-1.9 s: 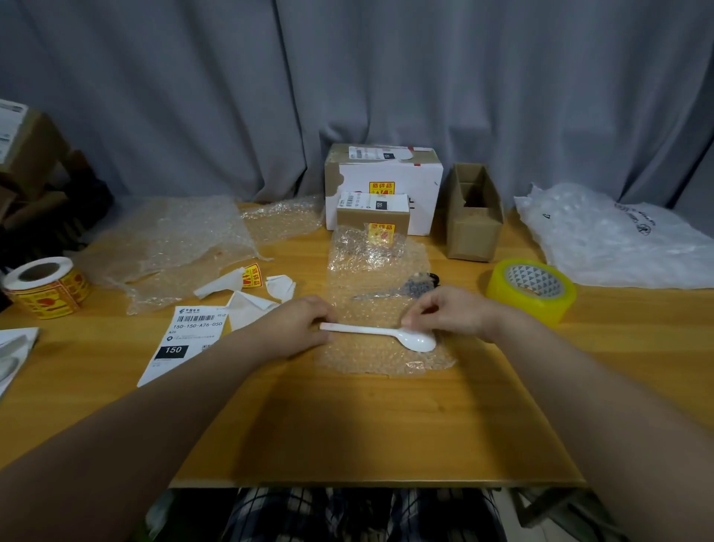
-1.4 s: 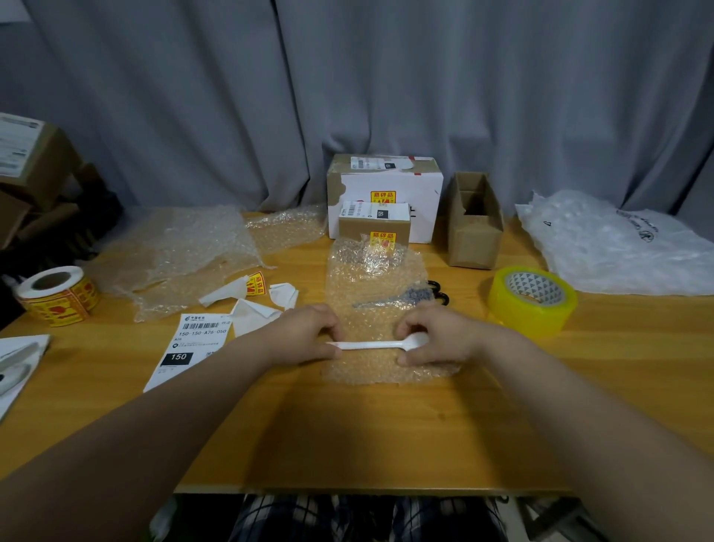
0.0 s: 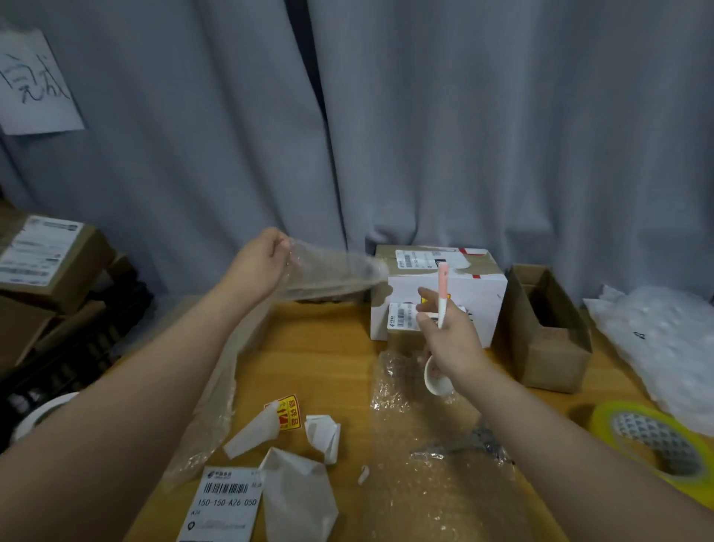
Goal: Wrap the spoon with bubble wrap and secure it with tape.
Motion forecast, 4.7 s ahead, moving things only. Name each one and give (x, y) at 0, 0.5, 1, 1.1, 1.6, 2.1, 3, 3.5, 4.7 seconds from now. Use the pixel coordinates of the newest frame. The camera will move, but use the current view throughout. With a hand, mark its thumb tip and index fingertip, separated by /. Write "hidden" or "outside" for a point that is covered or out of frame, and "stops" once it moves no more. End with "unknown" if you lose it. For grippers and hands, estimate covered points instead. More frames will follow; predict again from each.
white plastic spoon: (441, 330) (480, 295) (575, 297) (576, 293) (486, 343) (441, 414) (457, 520) (458, 520) (461, 496)
narrow bubble wrap strip: (441, 453) (441, 453) (441, 453) (441, 453) (441, 453) (441, 453) (447, 487) (449, 466) (443, 444)
wide bubble wrap sheet: (296, 285) (360, 274) (430, 283) (426, 282) (339, 308) (280, 351) (282, 370) stops
left hand: (286, 237)/(289, 249) (312, 196)/(317, 209) (341, 263)/(339, 263) (329, 244)/(329, 246) (286, 267)/(275, 259) (287, 354)/(268, 315) outside/(405, 512) (428, 479)/(423, 472) (446, 504)/(443, 468)
right hand: (417, 308)/(417, 286) (432, 267)/(435, 274) (534, 255)/(539, 271) (537, 261)/(529, 261) (450, 345)/(433, 349) (423, 391)/(412, 405) (429, 489)/(435, 497) (450, 504)/(452, 514) (452, 467)/(457, 476)

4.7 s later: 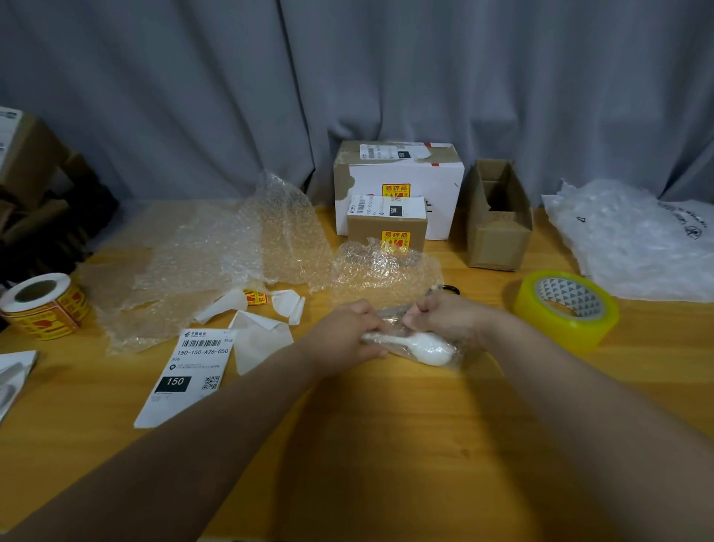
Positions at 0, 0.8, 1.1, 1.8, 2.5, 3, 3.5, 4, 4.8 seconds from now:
white plastic spoon: (404, 343) (387, 324) (398, 326) (398, 327) (391, 331) (379, 324) (402, 313) (394, 274) (423, 282)
narrow bubble wrap strip: (393, 307) (388, 298) (393, 299) (392, 300) (390, 314) (379, 313) (402, 310) (393, 277) (428, 283)
left hand: (390, 347)/(391, 324) (331, 285)/(342, 293) (369, 333)/(364, 308) (397, 317)/(383, 328) (362, 323)/(353, 327) (357, 302)/(347, 304) (396, 304)/(393, 293) (392, 283)/(384, 243) (419, 290)/(388, 278)
right hand: (398, 322)/(402, 330) (418, 318)/(424, 325) (418, 321)/(423, 321) (398, 323)/(409, 333) (403, 349)/(414, 322) (404, 304)/(411, 317) (394, 325)/(411, 298) (406, 247)/(403, 267) (486, 221)/(473, 243)

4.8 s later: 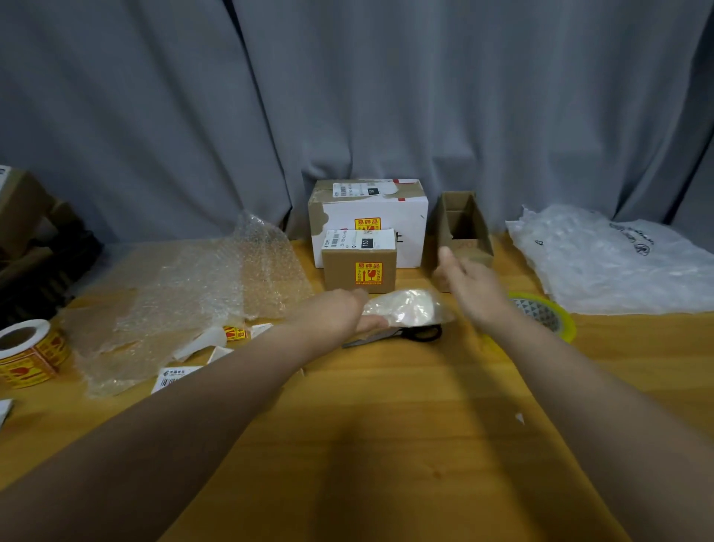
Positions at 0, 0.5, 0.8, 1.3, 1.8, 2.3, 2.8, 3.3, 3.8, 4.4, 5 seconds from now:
white plastic spoon: (390, 310) (350, 280) (340, 263) (330, 254) (370, 264) (343, 220) (332, 231) (336, 234) (347, 259) (355, 291) (369, 292)
narrow bubble wrap strip: (396, 310) (352, 277) (342, 260) (334, 251) (374, 262) (346, 218) (334, 227) (337, 229) (350, 256) (352, 293) (334, 305)
yellow tape roll: (533, 322) (452, 329) (378, 344) (370, 345) (370, 347) (367, 345) (371, 345) (368, 351) (378, 342) (368, 365) (359, 367)
left hand: (387, 317)/(359, 307) (350, 303)/(332, 302) (327, 291)/(334, 255) (345, 309)/(347, 298) (343, 308)/(348, 304) (329, 286)/(325, 285) (349, 283)/(350, 287) (357, 284)/(360, 289) (339, 289)/(345, 249) (344, 299)/(368, 276) (356, 305)/(354, 280)
right hand: (442, 250)/(436, 270) (421, 297)/(429, 275) (358, 293)/(357, 289) (359, 311)/(345, 290) (356, 304)/(348, 299) (353, 311)/(335, 296) (352, 287)/(356, 281) (341, 299)/(368, 287) (383, 286)/(391, 296) (354, 290)/(355, 294) (351, 291)/(368, 260)

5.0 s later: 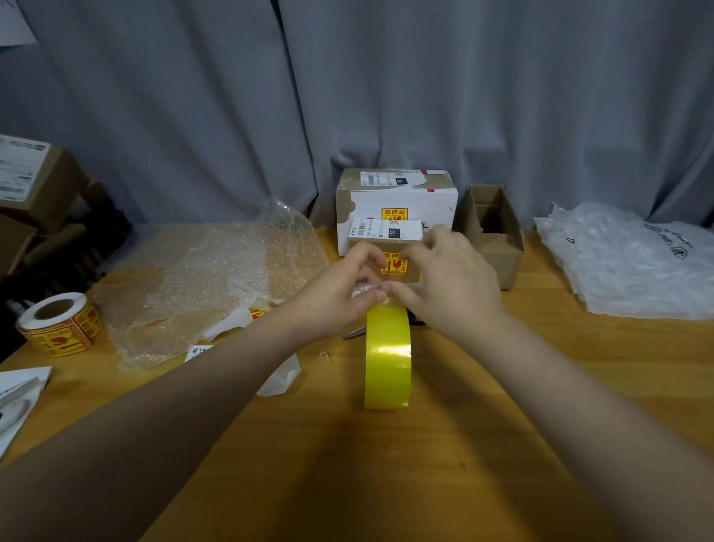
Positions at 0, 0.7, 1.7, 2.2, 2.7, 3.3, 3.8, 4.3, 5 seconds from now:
white plastic spoon: (402, 280) (416, 281) (395, 219) (370, 219) (400, 247) (398, 233) (386, 280) (391, 314) (403, 305)
narrow bubble wrap strip: (366, 292) (416, 281) (399, 217) (377, 215) (406, 247) (395, 229) (386, 280) (391, 314) (403, 305)
yellow tape roll: (388, 354) (372, 333) (388, 282) (367, 323) (383, 301) (383, 320) (346, 339) (342, 339) (345, 329)
black-handled scissors: (385, 324) (385, 324) (385, 324) (385, 324) (385, 324) (385, 324) (385, 324) (406, 301) (463, 258)
left hand: (389, 292)/(388, 267) (392, 284)/(391, 297) (386, 233)/(375, 227) (380, 229)/(355, 234) (394, 253)/(387, 240) (369, 261)/(367, 263) (375, 281)/(372, 291) (393, 302)/(379, 305) (399, 301)/(395, 297)
right hand: (384, 278)/(401, 248) (403, 255)/(398, 265) (369, 289)/(377, 269) (364, 354)/(368, 342) (465, 205)/(469, 235) (393, 243)/(411, 255) (354, 260)/(367, 282) (410, 315)/(406, 306) (410, 281)/(408, 294)

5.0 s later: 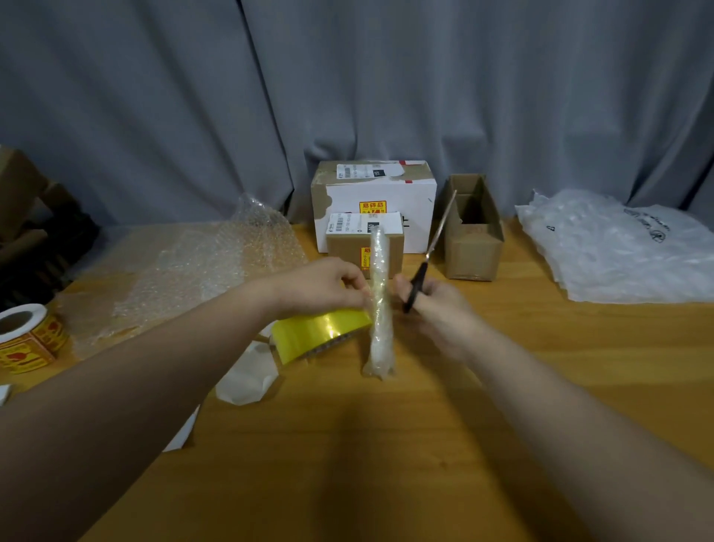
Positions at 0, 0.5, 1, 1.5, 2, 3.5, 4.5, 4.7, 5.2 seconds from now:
white plastic spoon: (380, 304) (389, 280) (370, 321) (342, 289) (327, 287) (373, 311) stops
narrow bubble wrap strip: (380, 304) (388, 279) (370, 321) (342, 289) (327, 287) (372, 311) stops
yellow tape roll: (320, 332) (334, 319) (331, 297) (272, 222) (286, 211) (322, 319) (321, 332) (329, 333) (322, 357)
black-handled scissors: (427, 259) (399, 221) (423, 279) (425, 258) (379, 274) hidden (448, 313) (448, 313) (409, 308)
left hand: (376, 300)/(372, 296) (367, 282)/(367, 272) (368, 275)/(364, 281) (334, 245)/(327, 244) (344, 238)/(343, 246) (341, 273)/(340, 272) (341, 279)/(342, 283) (353, 287)/(350, 248) (389, 346)/(389, 329)
right hand: (385, 280)/(386, 291) (353, 258)/(375, 249) (391, 296)/(405, 306) (409, 296)/(437, 261) (365, 301)/(412, 284) (345, 271)/(349, 281) (349, 286)/(344, 278) (356, 290)/(359, 299) (403, 329)/(411, 294)

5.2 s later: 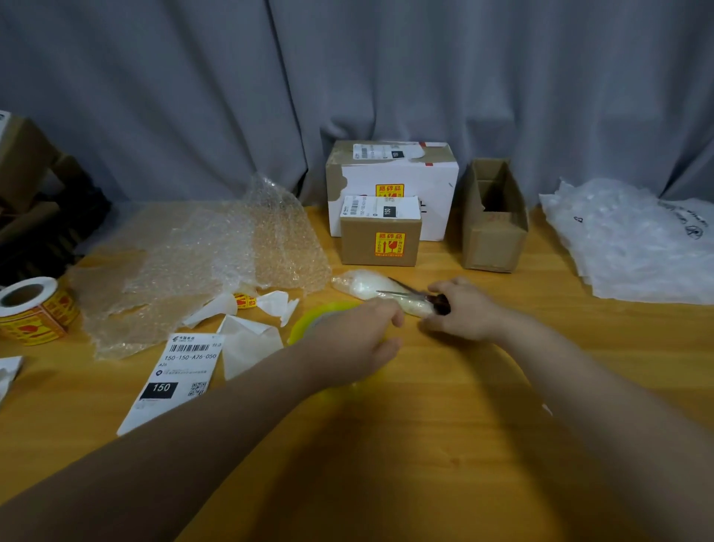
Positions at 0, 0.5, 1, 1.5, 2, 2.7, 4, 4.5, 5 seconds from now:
white plastic spoon: (387, 293) (411, 315) (404, 291) (346, 288) (289, 291) (255, 288) (355, 315) (317, 322) (334, 317)
narrow bubble wrap strip: (385, 293) (411, 315) (404, 291) (342, 286) (286, 292) (253, 289) (358, 313) (310, 320) (331, 316)
yellow tape roll: (332, 344) (339, 351) (339, 351) (339, 351) (339, 351) (332, 353) (414, 323) stops
black-handled scissors: (424, 298) (445, 309) (463, 305) (477, 307) stops
left hand: (402, 336)/(403, 319) (384, 306)/(389, 292) (382, 285)/(398, 260) (326, 292)/(347, 255) (295, 272)/(295, 280) (242, 256)/(243, 272) (337, 308)/(335, 322) (320, 318)/(315, 310) (304, 298)/(292, 284)
right hand: (417, 319)/(426, 283) (436, 311)/(434, 313) (460, 271)/(466, 270) (352, 271)/(343, 266) (297, 269)/(286, 241) (284, 382)/(321, 354) (333, 312)/(341, 314) (319, 324)/(311, 325) (325, 316)/(342, 283)

